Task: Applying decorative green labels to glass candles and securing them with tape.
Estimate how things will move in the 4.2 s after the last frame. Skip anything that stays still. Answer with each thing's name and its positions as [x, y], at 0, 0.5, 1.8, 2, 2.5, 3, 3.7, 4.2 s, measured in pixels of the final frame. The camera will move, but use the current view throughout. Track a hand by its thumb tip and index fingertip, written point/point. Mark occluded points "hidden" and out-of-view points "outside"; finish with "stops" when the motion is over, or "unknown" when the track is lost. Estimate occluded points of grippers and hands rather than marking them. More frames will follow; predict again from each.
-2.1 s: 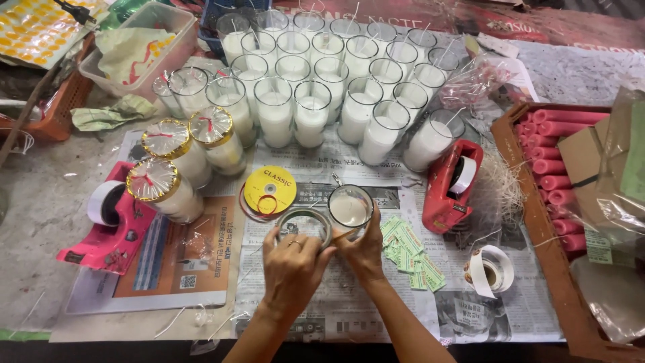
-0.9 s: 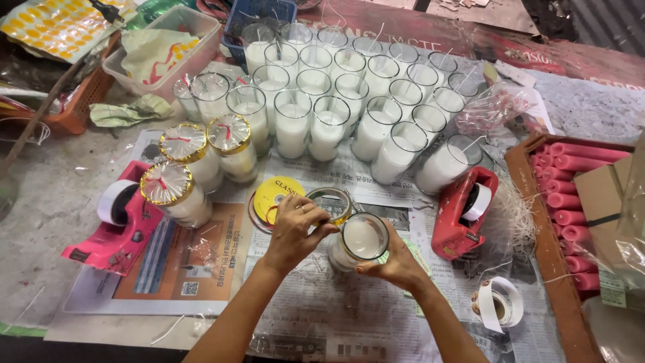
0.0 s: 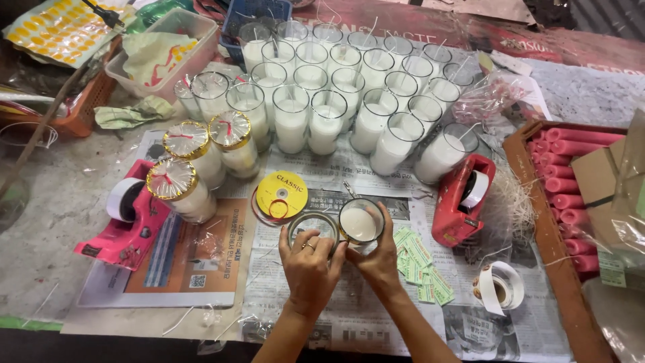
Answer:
roll of gold tape: [313, 234] [302, 179] [312, 222] [299, 191] [327, 181] [320, 201] [316, 228] [306, 174]
left hand: [345, 242]/[334, 244] [318, 208]/[304, 204] [344, 237]/[331, 240] [315, 220]/[303, 216] [333, 208]/[325, 200] [336, 225]/[327, 220] [347, 243]/[333, 249] [314, 206]/[307, 196]
right hand: [338, 247]/[379, 203] [335, 245]/[371, 208] [340, 240]/[378, 201] [339, 243]/[375, 203] [349, 251]/[366, 201] [369, 262]/[371, 193] [345, 246]/[373, 206] [342, 249]/[371, 207]

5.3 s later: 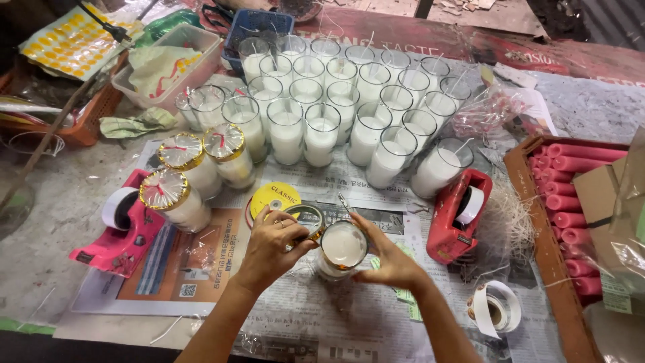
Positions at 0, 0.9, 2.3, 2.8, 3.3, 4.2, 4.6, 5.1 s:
roll of gold tape: [301, 223] [293, 232] [301, 214] [292, 227] [304, 202] [299, 212] [296, 212] [296, 205]
blue-handled scissors: [364, 222] [364, 222] [364, 222] [364, 222] [364, 222] [371, 233] [390, 195] [347, 220]
left hand: [317, 243]/[309, 237] [321, 257]/[303, 251] [320, 240]/[311, 231] [321, 249]/[307, 248] [319, 224]/[307, 221] [317, 228]/[306, 227] [314, 231]/[306, 229] [308, 230]/[309, 227]
right hand: [354, 279]/[352, 212] [322, 255]/[359, 216] [338, 272]/[367, 211] [322, 254]/[359, 215] [323, 256]/[357, 218] [366, 239]/[370, 227] [402, 215]/[399, 186] [371, 225]/[375, 216]

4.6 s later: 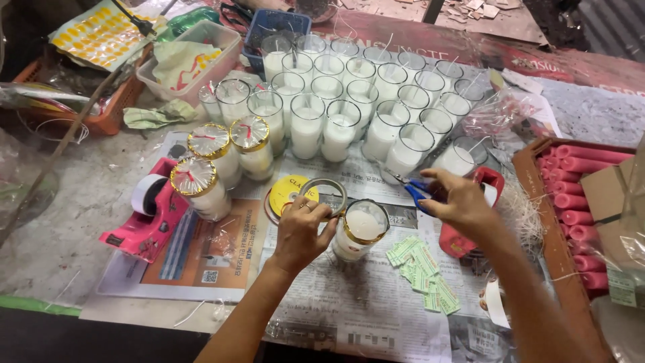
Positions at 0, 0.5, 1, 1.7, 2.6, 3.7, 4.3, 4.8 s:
roll of gold tape: [324, 199] [323, 192] [319, 191] [320, 193] [254, 214] stops
blue-handled scissors: [411, 187] [374, 207] [349, 220] [352, 220] [396, 208] [391, 215] stops
left hand: [336, 219]/[329, 218] [330, 218]/[331, 215] [329, 219]/[329, 217] [329, 217]/[330, 215] [282, 233]/[278, 213] [359, 255]/[344, 212] [375, 247]/[347, 203] [364, 256]/[327, 209]
right hand: [423, 205]/[420, 178] [397, 212]/[400, 204] [349, 207]/[348, 204] [354, 207]/[353, 203] [401, 217]/[406, 214] [382, 258]/[396, 224] [483, 223]/[483, 224] [483, 217]/[480, 218]

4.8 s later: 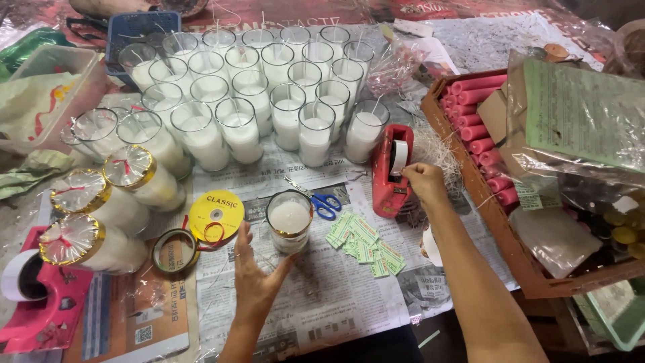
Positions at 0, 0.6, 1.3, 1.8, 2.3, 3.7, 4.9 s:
left hand: [294, 257]/[244, 221] [273, 275]/[231, 241] [265, 287]/[261, 270] [342, 255]/[330, 236] [316, 241]/[314, 240] [260, 237]/[257, 233] [276, 222]/[273, 218]
right hand: [404, 173]/[401, 175] [393, 215]/[393, 215] [386, 219]/[383, 224] [358, 252]/[365, 262] [366, 211]/[349, 216] [311, 243]/[311, 240] [318, 219]/[321, 205]

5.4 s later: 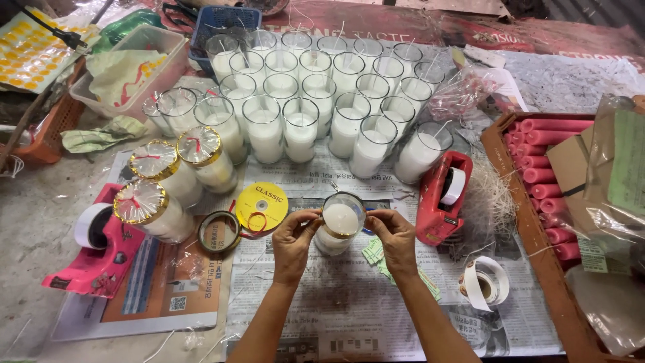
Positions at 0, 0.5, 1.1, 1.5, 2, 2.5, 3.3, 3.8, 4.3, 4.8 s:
left hand: [321, 218]/[319, 216] [323, 234]/[324, 228] [338, 234]/[343, 228] [340, 231]/[335, 235] [341, 231]/[332, 233] [307, 197]/[323, 190] [288, 247]/[284, 228] [287, 251]/[284, 231] [284, 254]/[279, 234] [296, 254]/[291, 235]
right hand: [370, 217]/[370, 212] [371, 237]/[369, 232] [356, 234]/[350, 228] [351, 231]/[358, 233] [349, 237]/[349, 235] [341, 275]/[363, 241] [436, 221]/[436, 205] [454, 206]/[452, 207] [443, 241]/[444, 242] [438, 240]/[435, 236]

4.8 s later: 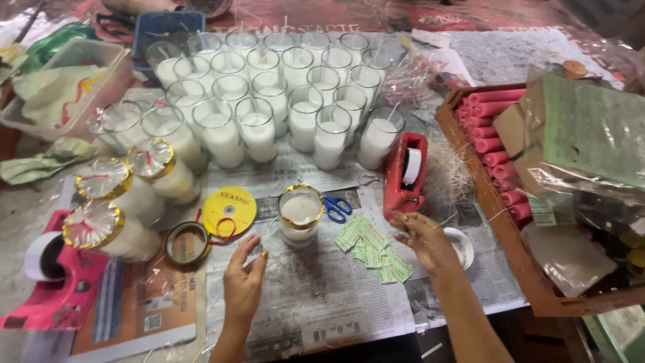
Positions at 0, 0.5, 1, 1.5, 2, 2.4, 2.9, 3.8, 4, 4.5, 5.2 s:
left hand: [266, 255]/[260, 238] [271, 232]/[277, 228] [323, 240]/[279, 198] [306, 247]/[304, 246] [304, 246]/[304, 247] [296, 246]/[294, 243] [287, 233]/[284, 232] [290, 224]/[287, 222] [290, 223]/[287, 222] [284, 216]/[281, 216] [297, 228]/[301, 227]
right hand: [403, 221]/[400, 217] [334, 233]/[333, 247] [340, 225]/[341, 242] [325, 241]/[332, 256] [355, 233]/[328, 232] [334, 235]/[334, 234] [325, 229]/[325, 227] [325, 220]/[328, 213] [328, 216]/[328, 212] [329, 215]/[329, 211] [323, 228]/[316, 225]

